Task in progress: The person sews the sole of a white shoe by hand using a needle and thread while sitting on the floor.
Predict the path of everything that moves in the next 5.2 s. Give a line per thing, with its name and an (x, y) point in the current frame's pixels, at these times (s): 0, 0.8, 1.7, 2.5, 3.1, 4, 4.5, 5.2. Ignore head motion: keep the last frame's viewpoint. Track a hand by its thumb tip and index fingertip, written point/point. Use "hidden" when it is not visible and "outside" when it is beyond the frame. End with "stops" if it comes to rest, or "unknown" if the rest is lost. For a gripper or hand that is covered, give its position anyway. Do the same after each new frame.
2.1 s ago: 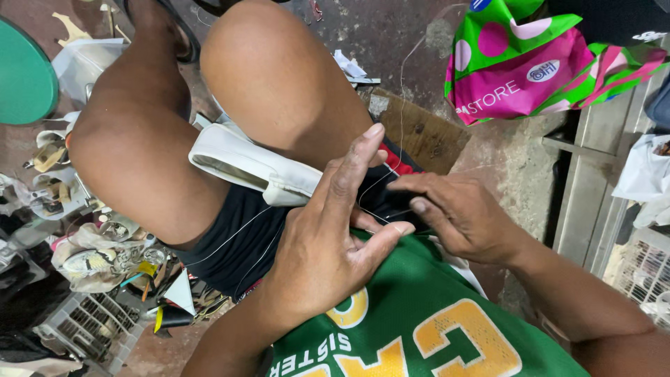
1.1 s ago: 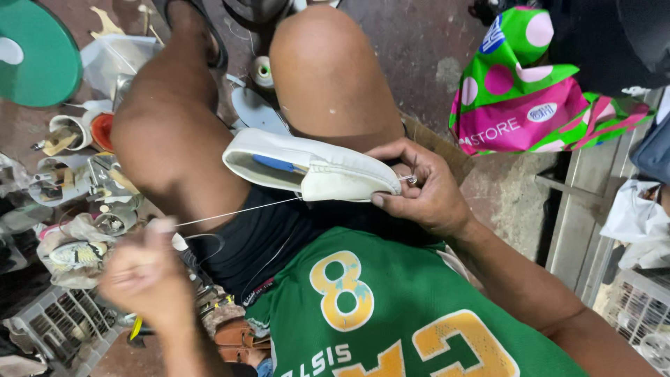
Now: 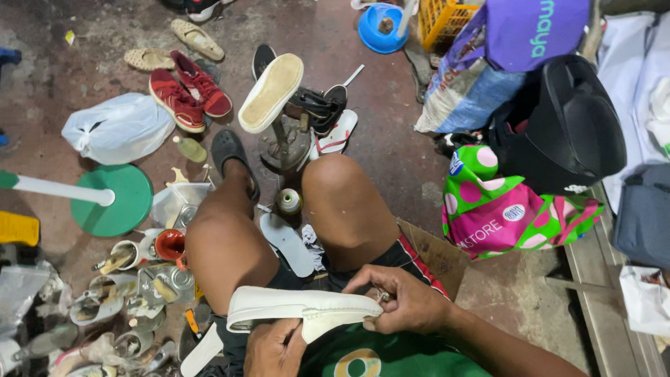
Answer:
white loafer shoe: (304, 309) (293, 296) (298, 292) (310, 288) (309, 297) (299, 282) (299, 279) (299, 292)
stitching awl needle: (383, 296) hidden (393, 243) (382, 274) (350, 323) (357, 310) (362, 313) (370, 317)
white sewing thread: (294, 287) (372, 265) hidden (255, 283) (386, 267) (391, 265) stops
left hand: (306, 321)/(305, 309) (304, 312)/(278, 340) (319, 306)/(317, 299) (339, 323)/(336, 298) (296, 340)/(312, 279) (346, 326)/(342, 308) (355, 314)/(349, 298) (331, 322)/(331, 309)
right hand: (367, 323)/(347, 292) (389, 303)/(368, 237) (390, 251)/(390, 266) (395, 257)/(377, 283) (366, 330)/(338, 309) (393, 329)/(357, 300) (391, 327)/(363, 295) (386, 315)/(370, 310)

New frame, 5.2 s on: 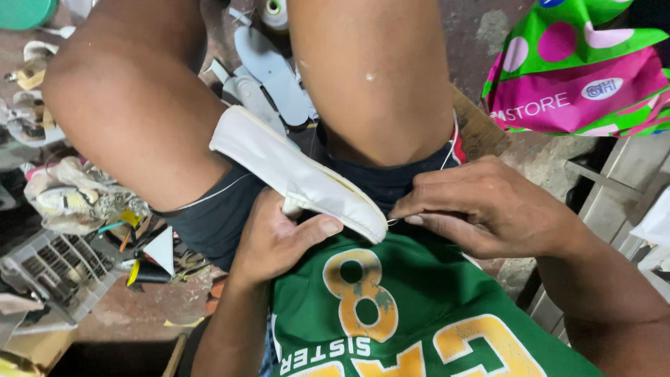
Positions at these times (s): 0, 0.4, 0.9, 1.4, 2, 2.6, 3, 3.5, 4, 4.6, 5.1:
white loafer shoe: (298, 176) (316, 170) (335, 168) (340, 168) (327, 176) (322, 176) (322, 182) (324, 176) (318, 171) stops
stitching awl needle: (398, 220) (424, 187) (447, 182) (458, 173) (435, 183) hidden hidden hidden hidden (494, 185) (444, 174)
white sewing thread: (448, 155) (290, 203) (257, 218) (290, 208) (207, 226) (195, 232) (204, 233) (426, 184) (434, 191) (443, 188) (422, 175)
left hand: (344, 220)/(344, 201) (263, 192)/(271, 194) (192, 230)/(158, 224) (227, 207)/(244, 217) (342, 194)/(354, 188) (343, 200)/(362, 185) (340, 204)/(354, 191) (323, 189)/(332, 180) (437, 218)/(426, 181) (427, 192)/(416, 191) (416, 180)/(411, 175)
right hand: (422, 219)/(400, 210) (454, 196)/(432, 180) (469, 182)/(445, 173) (468, 180)/(448, 172) (465, 198)/(449, 177) (436, 203)/(427, 186) (433, 206)/(433, 188) (444, 182)/(489, 172) (447, 189)/(486, 191) (451, 218)/(448, 194) (424, 187)/(432, 191)

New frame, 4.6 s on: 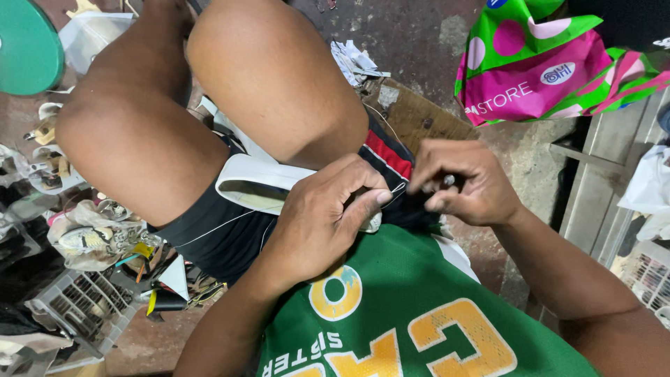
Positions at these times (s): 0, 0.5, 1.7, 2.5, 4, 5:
white loafer shoe: (283, 186) (279, 187) (289, 197) (304, 195) (305, 205) (302, 217)
stitching awl needle: (448, 181) (406, 177) hidden (453, 195) (399, 217) (432, 172)
white sewing thread: (397, 191) (383, 181) (427, 159) (408, 198) (392, 219) (396, 161)
left hand: (382, 196)/(374, 196) (373, 185)/(369, 182) (416, 261)/(397, 154) (295, 222)/(291, 200) (302, 224)/(272, 238) (304, 240)/(304, 225)
right hand: (413, 217)/(410, 195) (389, 191)/(398, 193) (567, 52)/(587, 39) (461, 199)/(427, 171) (384, 255)/(368, 184) (431, 192)/(427, 203)

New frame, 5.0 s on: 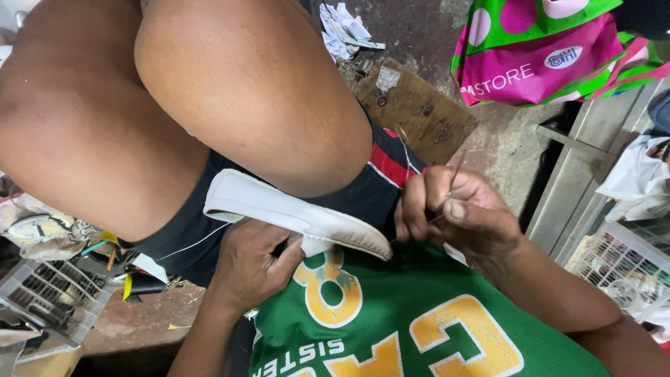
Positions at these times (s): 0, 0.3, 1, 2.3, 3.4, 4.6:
white loafer shoe: (299, 218) (302, 226) (286, 216) (267, 203) (284, 190) (290, 195)
stitching awl needle: (453, 183) (418, 201) (369, 227) (356, 244) (392, 217) (405, 206)
white sewing thread: (412, 168) (408, 172) (353, 248) (388, 181) (247, 237) (391, 175)
left hand: (301, 243)/(301, 227) (305, 253)/(301, 247) (308, 268)/(312, 219) (338, 264)/(331, 236) (170, 251)/(185, 253) (242, 211)/(260, 215)
right hand: (453, 208)/(444, 216) (405, 222)/(411, 232) (386, 211)/(367, 225) (388, 263)/(356, 241) (406, 225)/(397, 218) (417, 208)/(405, 205)

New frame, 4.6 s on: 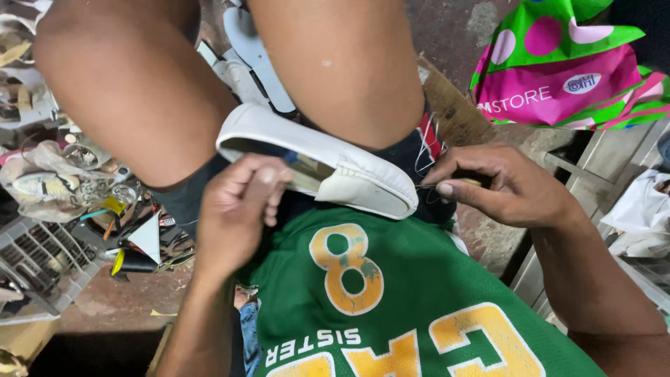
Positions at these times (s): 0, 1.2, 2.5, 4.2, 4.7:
white loafer shoe: (319, 162) (316, 164) (298, 165) (304, 159) (326, 168)
stitching awl needle: (431, 186) hidden (458, 188) hidden (473, 198)
white sewing thread: (424, 152) (431, 144) (433, 180) (401, 194) (430, 198)
left hand: (274, 169)/(289, 177) (321, 196)/(352, 183) (429, 206)/(419, 193) (440, 237)/(436, 122) (307, 192)/(300, 174)
right hand: (444, 189)/(431, 186) (424, 207)/(424, 194) (435, 193)/(471, 190) (496, 162)/(480, 142) (457, 215)/(440, 170)

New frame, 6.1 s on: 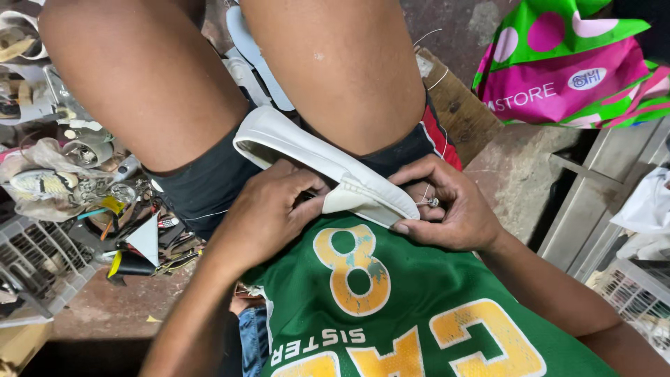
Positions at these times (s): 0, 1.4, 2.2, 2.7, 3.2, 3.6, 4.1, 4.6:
white loafer shoe: (327, 168) (319, 183) (315, 183) (337, 204) (295, 179) (303, 175) (303, 168) (301, 164)
stitching awl needle: (430, 202) (477, 240) (460, 177) (439, 188) (418, 213) (398, 238) (382, 236) (378, 217)
white sewing thread: (424, 196) (427, 203) (418, 209) (437, 125) (437, 147) (436, 168) (437, 172) (441, 175)
left hand: (324, 197)/(322, 186) (325, 203)/(290, 214) (311, 207)/(312, 192) (331, 227)/(306, 233) (352, 235)/(351, 219) (329, 241)/(328, 200) (329, 241)/(329, 199) (347, 235)/(345, 203)
right hand: (403, 228)/(398, 185) (443, 269)/(416, 178) (449, 198)/(445, 209) (429, 199)/(429, 211) (413, 186)/(399, 207) (412, 239)/(389, 216) (407, 248)/(380, 221) (417, 248)/(384, 210)

